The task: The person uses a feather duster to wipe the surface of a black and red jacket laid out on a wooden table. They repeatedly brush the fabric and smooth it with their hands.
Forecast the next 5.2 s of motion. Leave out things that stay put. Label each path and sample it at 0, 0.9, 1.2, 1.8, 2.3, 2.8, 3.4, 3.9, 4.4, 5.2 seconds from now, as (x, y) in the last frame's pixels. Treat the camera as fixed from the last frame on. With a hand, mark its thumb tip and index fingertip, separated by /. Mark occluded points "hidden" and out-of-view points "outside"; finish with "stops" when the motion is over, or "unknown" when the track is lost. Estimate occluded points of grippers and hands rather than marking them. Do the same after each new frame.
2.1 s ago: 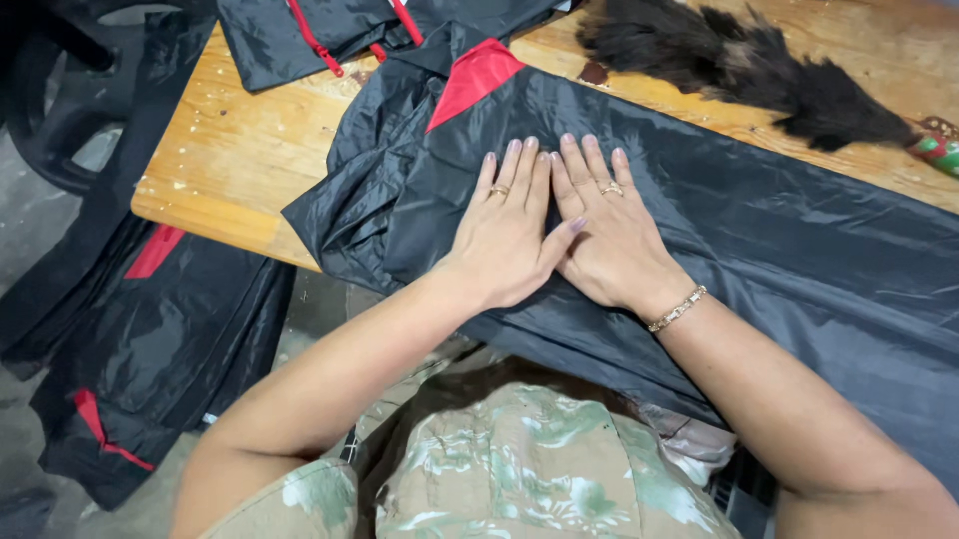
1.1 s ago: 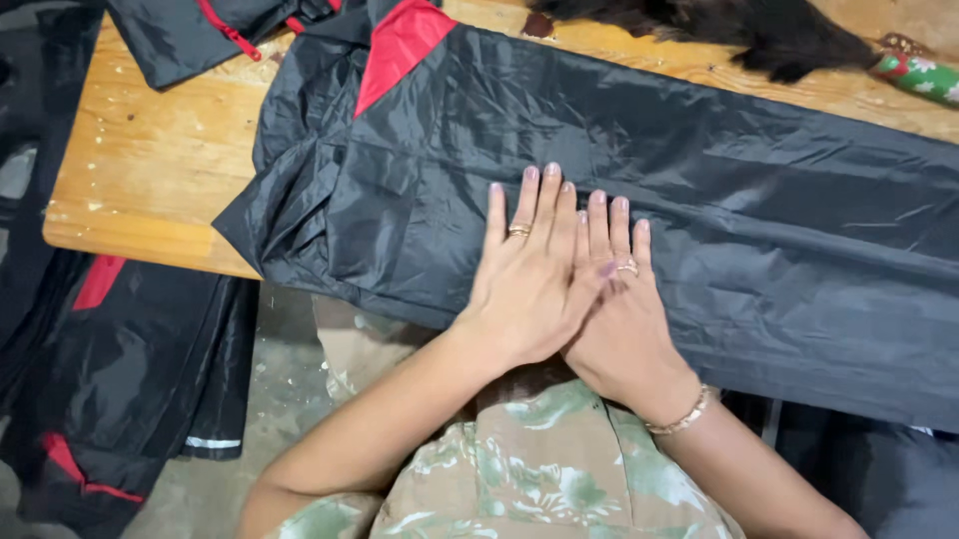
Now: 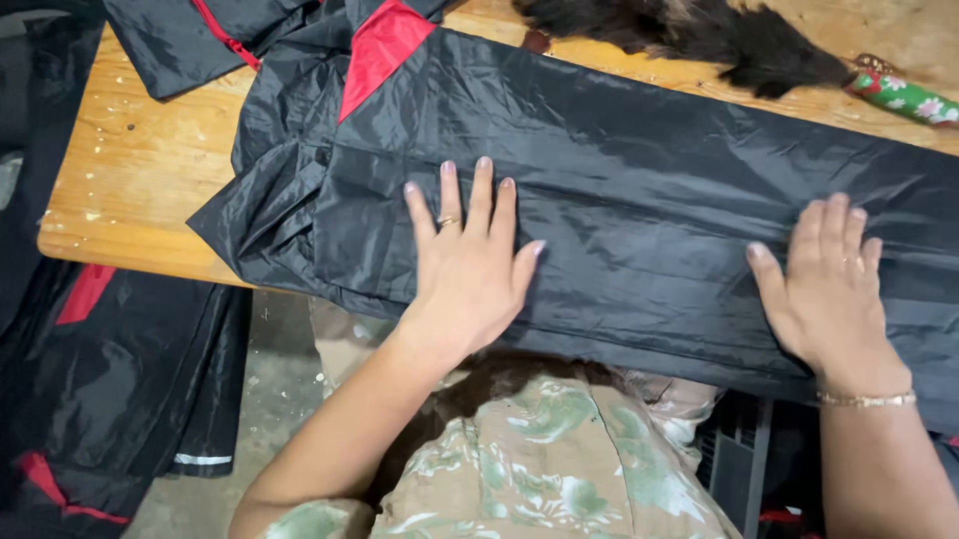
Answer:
black garment with red triangular panel: (644, 232) (644, 232) (644, 232) (644, 232) (516, 199) (480, 184) (543, 200) stops
left hand: (542, 244)/(510, 181) (547, 212)/(518, 148) (528, 214)/(502, 156) (576, 252)/(536, 179) (545, 261)/(508, 188) (532, 233)/(511, 157) (535, 243)/(489, 181) (543, 220)/(526, 156) (548, 216)/(527, 151) (544, 198)/(511, 135)
right hand: (746, 250)/(802, 202) (664, 189)/(711, 123) (516, 299)/(520, 213) (587, 117)/(581, 61) (503, 87)/(513, 60) (429, 140)/(446, 61) (773, 193)/(831, 147) (665, 290)/(710, 204) (622, 235)/(651, 154) (642, 154)/(686, 81)

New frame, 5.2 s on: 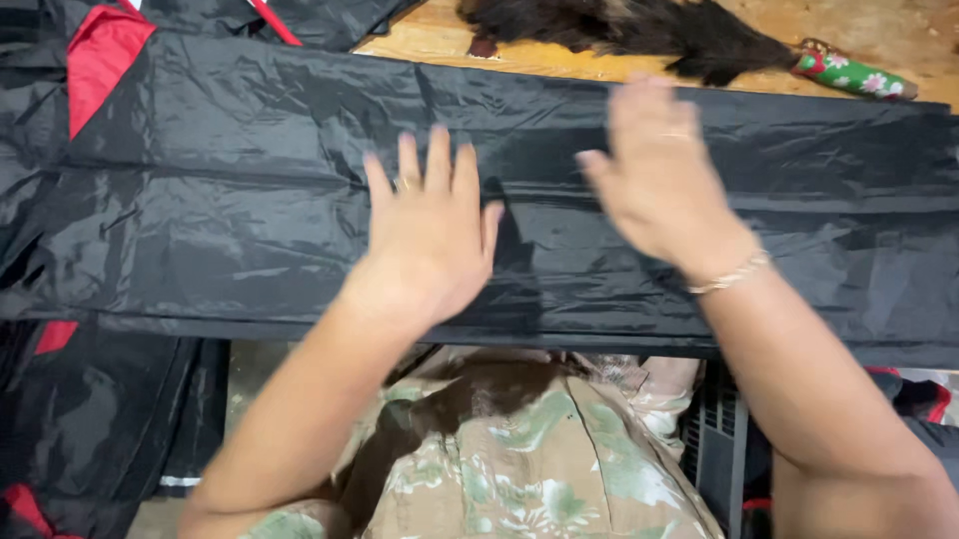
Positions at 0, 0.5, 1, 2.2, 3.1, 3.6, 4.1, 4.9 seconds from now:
feather duster with green floral handle: (674, 37) (674, 37) (674, 37) (674, 37) (674, 37) (672, 54) (629, 130) (558, 256)
left hand: (497, 206)/(462, 148) (488, 126)/(468, 85) (514, 157)/(504, 97) (535, 175)/(523, 124) (598, 243)/(563, 141) (565, 158)/(504, 74) (570, 152)/(506, 69) (530, 142)/(480, 67)
right hand: (590, 159)/(625, 87) (495, 155)/(504, 100) (648, 181)/(712, 123) (594, 339)/(584, 318) (627, 265)/(624, 274) (649, 64)/(635, 13) unknown

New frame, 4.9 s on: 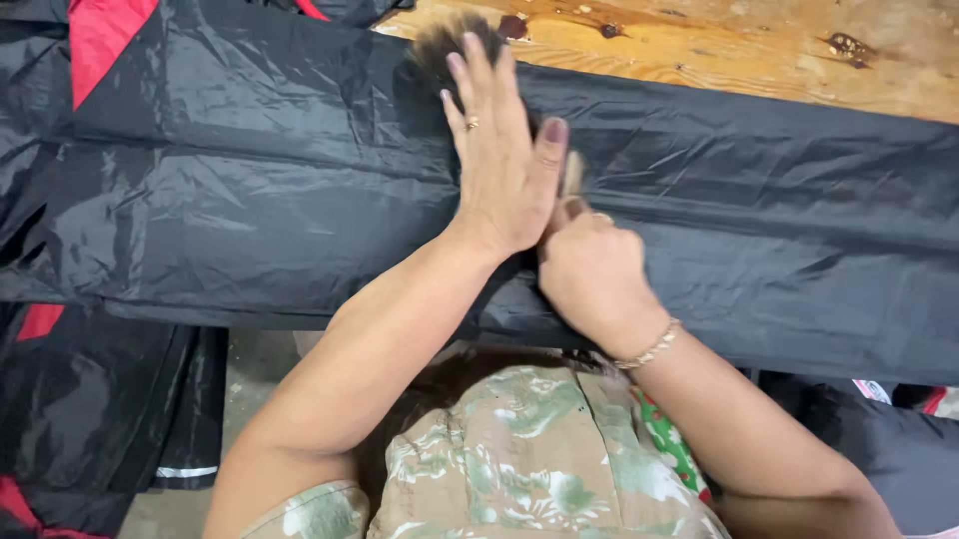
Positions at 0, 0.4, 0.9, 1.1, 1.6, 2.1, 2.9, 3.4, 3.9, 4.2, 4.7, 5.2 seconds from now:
feather duster with green floral handle: (569, 247) (767, 239) (689, 243) (729, 244) (659, 254) (589, 266) (637, 229) (563, 213) (731, 230) (551, 277) (679, 270) (723, 190)
left hand: (557, 127)/(504, 45) (555, 103)/(498, 52) (512, 90)/(462, 49) (511, 89)/(459, 48) (492, 96)/(448, 44) (583, 166)/(529, 81) (580, 228)/(517, 128) (585, 237)/(523, 132) (573, 213)/(498, 115) (542, 205)/(466, 105) (571, 213)/(502, 123) (587, 226)/(518, 129)
right hand: (564, 242)/(571, 230) (758, 210)/(771, 209) (682, 220)/(684, 217) (722, 211)/(734, 208) (652, 250)/(663, 257) (601, 253)/(604, 265) (624, 203)/(628, 191) (549, 166)/(558, 162) (737, 172)/(767, 155) (545, 285)/(547, 276) (663, 241)/(669, 246) (700, 140)/(715, 138)

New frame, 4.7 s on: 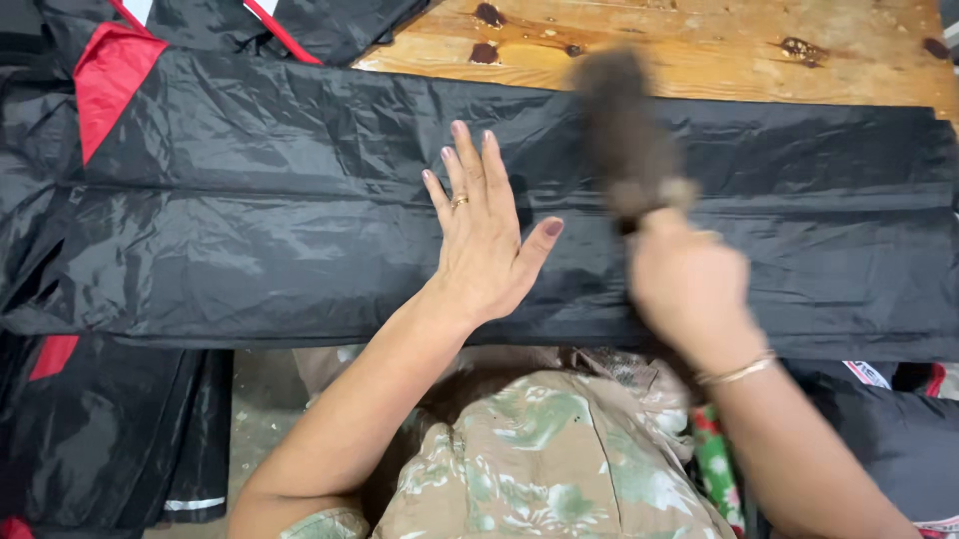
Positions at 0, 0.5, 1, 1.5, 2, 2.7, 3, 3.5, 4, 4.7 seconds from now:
black garment with red triangular panel: (482, 207) (482, 207) (482, 207) (482, 207) (482, 207) (482, 207) (482, 207) (482, 207) (482, 207) (497, 222)
feather duster with green floral handle: (667, 269) (705, 190) (716, 256) (535, 310) (766, 268) (631, 67) (615, 39) stops
left hand: (558, 221)/(486, 139) (574, 233)/(501, 144) (585, 250)/(520, 155) (528, 252)/(454, 137) (544, 241)/(480, 136) (570, 238)/(521, 155) (552, 254)/(480, 145) (582, 239)/(514, 175) (553, 231)/(523, 178) (487, 236)/(466, 176)
right hand: (651, 243)/(657, 247) (680, 143)/(694, 140) (703, 220)/(709, 219) (542, 306)/(531, 304) (742, 222)/(757, 223) (598, 64)/(587, 55) (540, 88)/(565, 11) (578, 260)/(607, 175) (559, 280)/(573, 208) (542, 280)/(541, 212)

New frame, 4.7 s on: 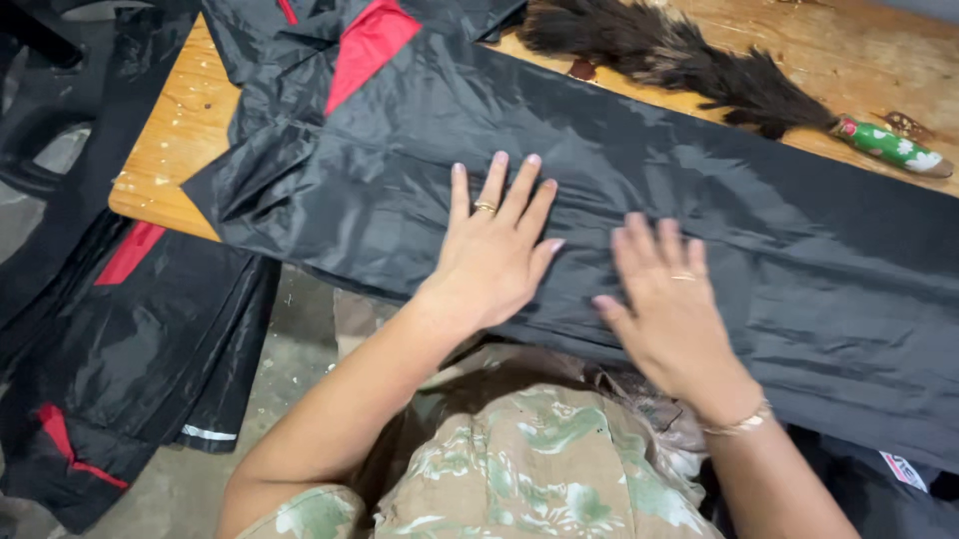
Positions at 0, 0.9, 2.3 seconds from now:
black garment with red triangular panel: (614, 232) (617, 235) (617, 278)
left hand: (564, 243)/(555, 182) (565, 251)/(557, 212) (564, 347)/(527, 346)
right hand: (605, 298)/(618, 232) (658, 125)/(663, 90) (653, 328)/(640, 304)

